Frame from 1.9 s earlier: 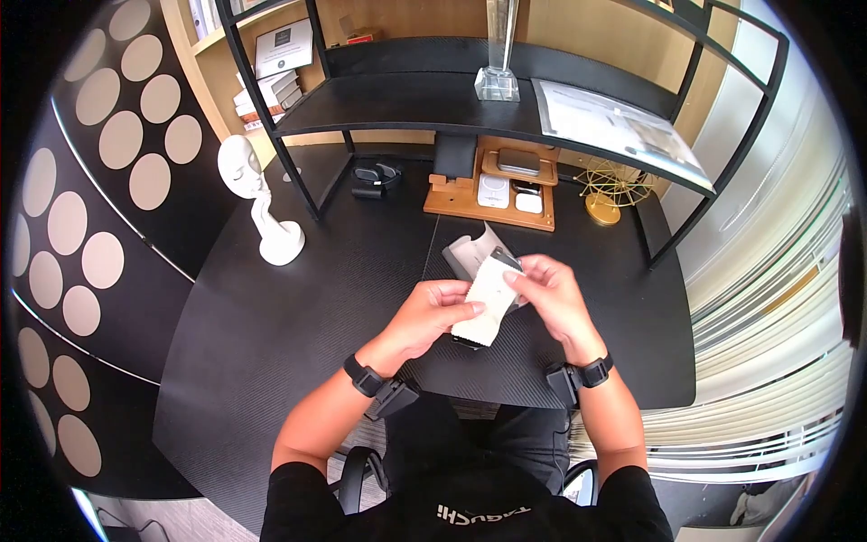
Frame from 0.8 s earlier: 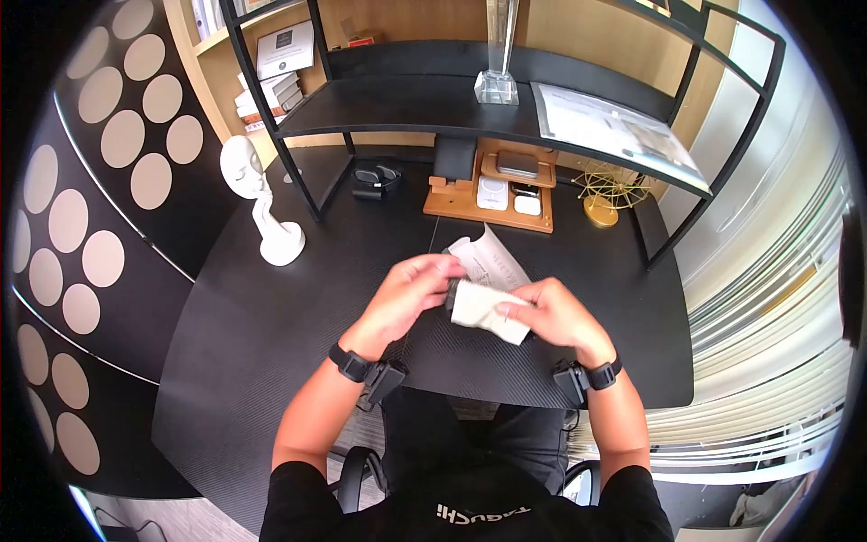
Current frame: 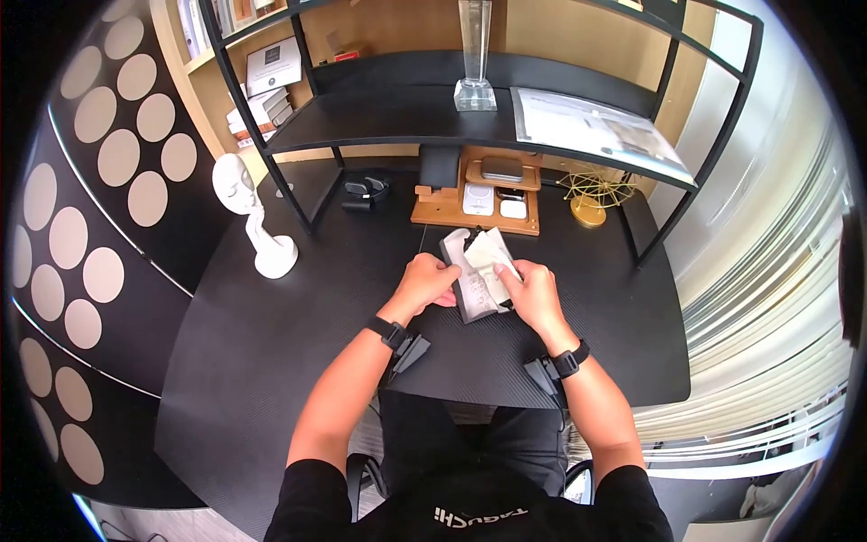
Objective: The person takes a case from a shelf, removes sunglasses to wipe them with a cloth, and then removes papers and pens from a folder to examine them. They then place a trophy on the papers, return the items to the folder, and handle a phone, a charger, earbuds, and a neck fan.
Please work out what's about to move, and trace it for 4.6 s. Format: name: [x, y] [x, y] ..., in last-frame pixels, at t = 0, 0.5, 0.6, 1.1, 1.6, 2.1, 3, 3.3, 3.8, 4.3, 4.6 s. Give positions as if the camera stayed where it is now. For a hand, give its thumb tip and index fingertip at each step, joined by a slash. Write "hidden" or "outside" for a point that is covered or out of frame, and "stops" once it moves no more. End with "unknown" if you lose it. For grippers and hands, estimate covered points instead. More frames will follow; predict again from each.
cream cleaning cloth with sunglasses: [489, 263] [474, 271] [472, 273] [468, 282] [469, 282] [465, 286] [470, 289] hidden hidden hidden hidden
left hand: [460, 270]/[449, 278] [471, 285]/[469, 275] [469, 288]/[466, 276] [466, 290]/[466, 276] [464, 287]/[467, 277] [449, 277]/[463, 272] [458, 281]/[468, 275] [459, 282]/[470, 277] [453, 278]/[459, 271] [435, 259]/[441, 268] [435, 258]/[439, 271]
right hand: [501, 267]/[507, 269] [488, 278]/[494, 277] [485, 283]/[491, 279] [481, 293]/[489, 285] [479, 296]/[482, 287] [522, 266]/[512, 271] [515, 261]/[491, 271] [497, 280]/[486, 269] [485, 298]/[482, 275] [524, 256]/[512, 275] [524, 255]/[513, 276]

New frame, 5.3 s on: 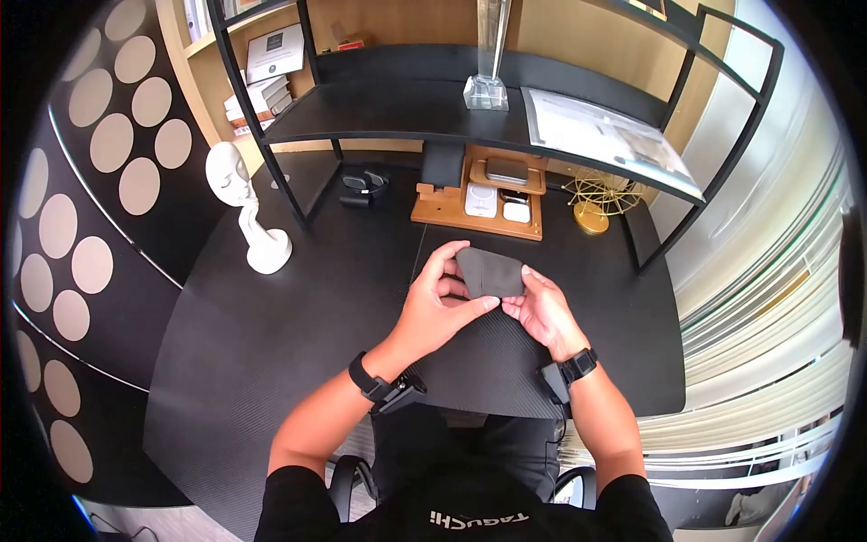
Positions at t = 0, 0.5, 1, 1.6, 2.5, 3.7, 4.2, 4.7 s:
grey glasses case: [490, 274] [461, 248] [345, 89] [351, 93] stops
coiled black charging cable: [364, 182] [364, 182] [364, 182] [364, 182] [364, 182] [389, 246] [456, 292] [454, 291]
black charger block: [355, 201] [355, 201] [355, 201] [355, 201] hidden [414, 269] [481, 300] [484, 296]
left hand: [490, 302]/[467, 244] [428, 254]/[427, 226] [309, 99]/[309, 91] [318, 97]/[309, 98] [394, 207]/[398, 208] [414, 281]/[406, 256] [445, 271]/[443, 252] [446, 278]/[442, 261]
right hand: [527, 267]/[512, 269] [534, 262]/[517, 265] [508, 278]/[497, 288] [504, 278]/[493, 287] [502, 278]/[493, 287] [499, 279]/[490, 288] [493, 293]/[498, 274] [479, 323]/[491, 265]

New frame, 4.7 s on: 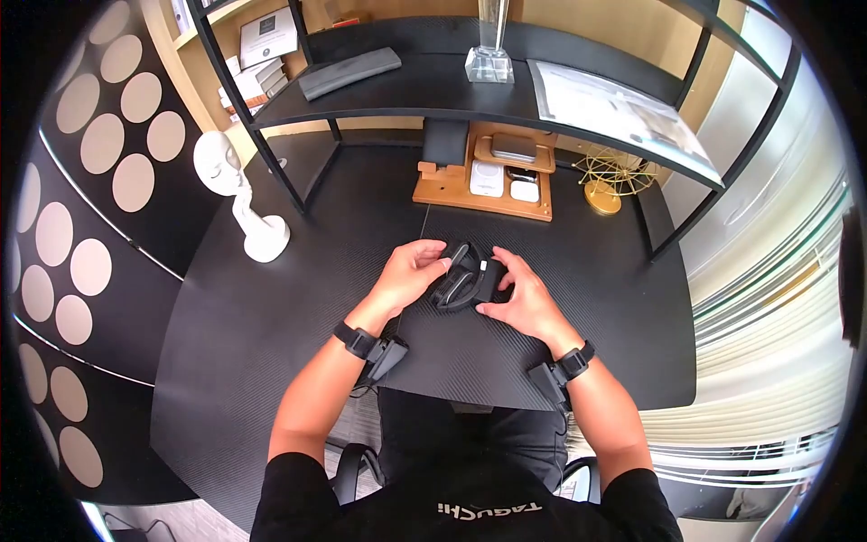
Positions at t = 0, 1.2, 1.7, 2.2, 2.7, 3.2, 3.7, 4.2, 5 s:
coiled black charging cable: [458, 278] [476, 271] [461, 269] [459, 273] [451, 273] [454, 275] [444, 270] [358, 258] [348, 258]
black charger block: [490, 282] [509, 282] [514, 279] [506, 285] [513, 284] [508, 280] hidden hidden hidden
left hand: [449, 263]/[445, 245] [483, 291]/[464, 233] [455, 268]/[462, 250] [463, 280]/[460, 250] [451, 279]/[435, 243] [458, 282]/[446, 237] [501, 304]/[509, 266] [403, 278]/[409, 244] [465, 153]/[422, 121]
right hand: [484, 311]/[497, 249] [495, 282]/[502, 253] [517, 258]/[507, 257] [499, 280]/[510, 257] [509, 275]/[520, 264] [507, 276]/[519, 269] [517, 275]/[510, 277] stops

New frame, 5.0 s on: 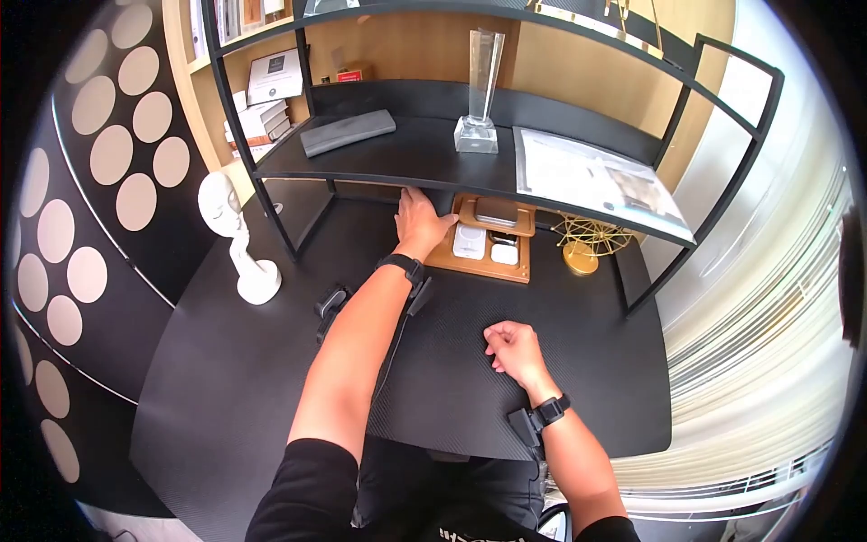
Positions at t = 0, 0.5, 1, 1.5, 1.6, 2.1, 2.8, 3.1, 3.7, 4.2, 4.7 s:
black leather phone pouch: [435, 202] [434, 200] [434, 200] [422, 208] [423, 209] [429, 207] [461, 331] [467, 337] [441, 323] [454, 330] [450, 335]
left hand: [450, 216]/[412, 184] [444, 210]/[415, 189] [446, 206]/[417, 188] [438, 224]/[404, 196] [438, 230]/[399, 198] [447, 222]/[399, 192] [450, 355]/[473, 334] [461, 369]/[468, 332] [429, 348]/[457, 326] [434, 354]/[454, 323] [436, 331]/[455, 336]
right hand: [488, 332]/[485, 337] [488, 332]/[485, 337] [487, 332]/[485, 337] [488, 333]/[486, 338] [487, 333]/[485, 338] [488, 334]/[486, 340] [477, 335]/[483, 319] [469, 348]/[475, 331] [499, 323]/[498, 315] [490, 339]/[492, 317] [471, 343]/[472, 339]

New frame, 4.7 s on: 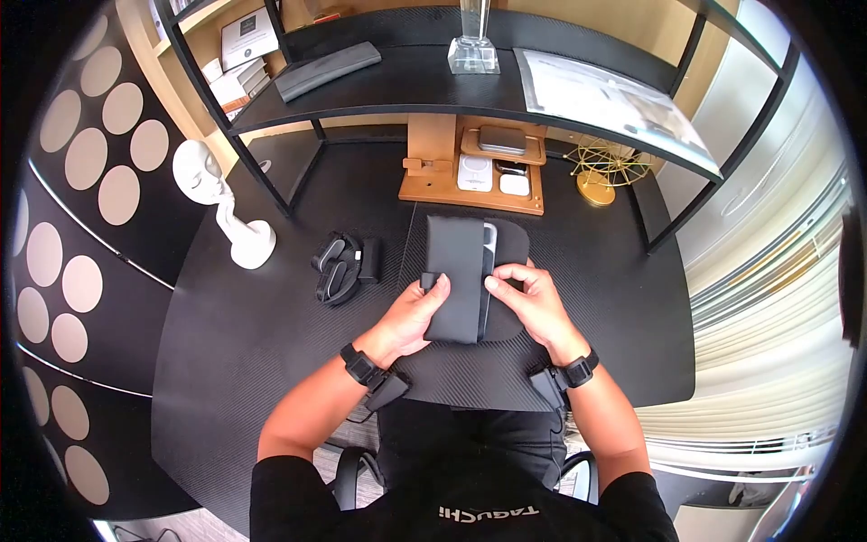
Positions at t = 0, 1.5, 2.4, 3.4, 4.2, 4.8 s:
black leather phone pouch: [462, 279] [452, 270] [418, 270] [404, 245] [406, 264] [406, 264]
black smartphone: [488, 268] [527, 251] [444, 268] [447, 256] [425, 256] [425, 256]
left hand: [445, 275]/[468, 278] [444, 271]/[452, 255] [437, 274]/[422, 240] [461, 296]/[434, 250] [506, 190]/[490, 167] [511, 164]/[504, 122]
right hand: [486, 285]/[487, 281] [542, 244]/[525, 244] [489, 275]/[488, 278] [495, 276]/[492, 277] [525, 253]/[519, 255] [521, 252]/[517, 255]

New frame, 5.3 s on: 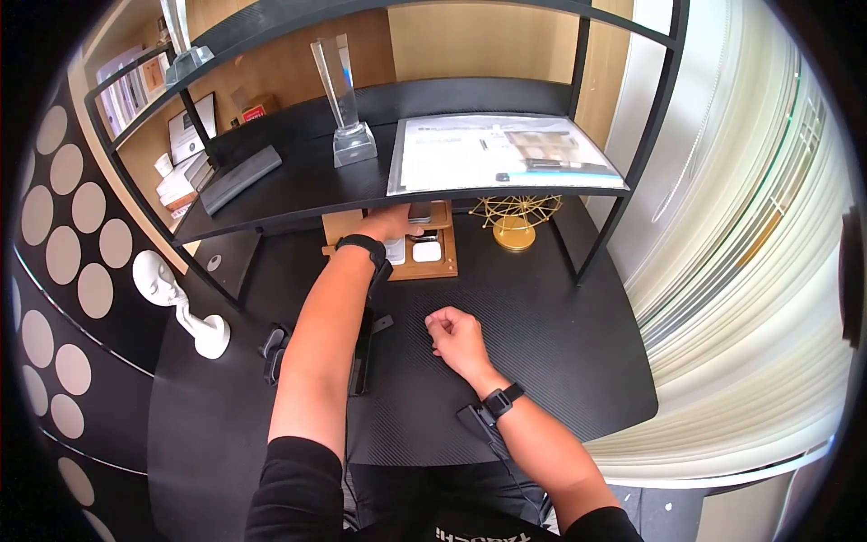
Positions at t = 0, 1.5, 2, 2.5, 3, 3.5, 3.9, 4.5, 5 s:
small metal tin box: [419, 214] [394, 346] [397, 337] [388, 342] [399, 356] [404, 354] [412, 366] [401, 353] [397, 327]
silver tin lid: [419, 210] [386, 344] [389, 335] [426, 300] [438, 326] [426, 329] stops
silver tapered ring tool: hidden hidden hidden [386, 340] [398, 354] [403, 354] [412, 362] [432, 333] [425, 371]
left hand: [419, 234]/[407, 198] [397, 366]/[382, 311] [397, 352]/[393, 311] [376, 350]/[385, 318] [391, 356]/[395, 323] [401, 371]/[395, 323] [411, 377]/[410, 333] [392, 358]/[391, 321] [395, 334]/[378, 295]
right hand: [429, 320]/[429, 322] [410, 360]/[404, 320] [407, 361]/[404, 321] [447, 305]/[440, 298] [460, 315]/[467, 324] [441, 326]/[442, 321] [417, 346]/[417, 338] [440, 324]/[439, 316] [431, 357]/[426, 351]

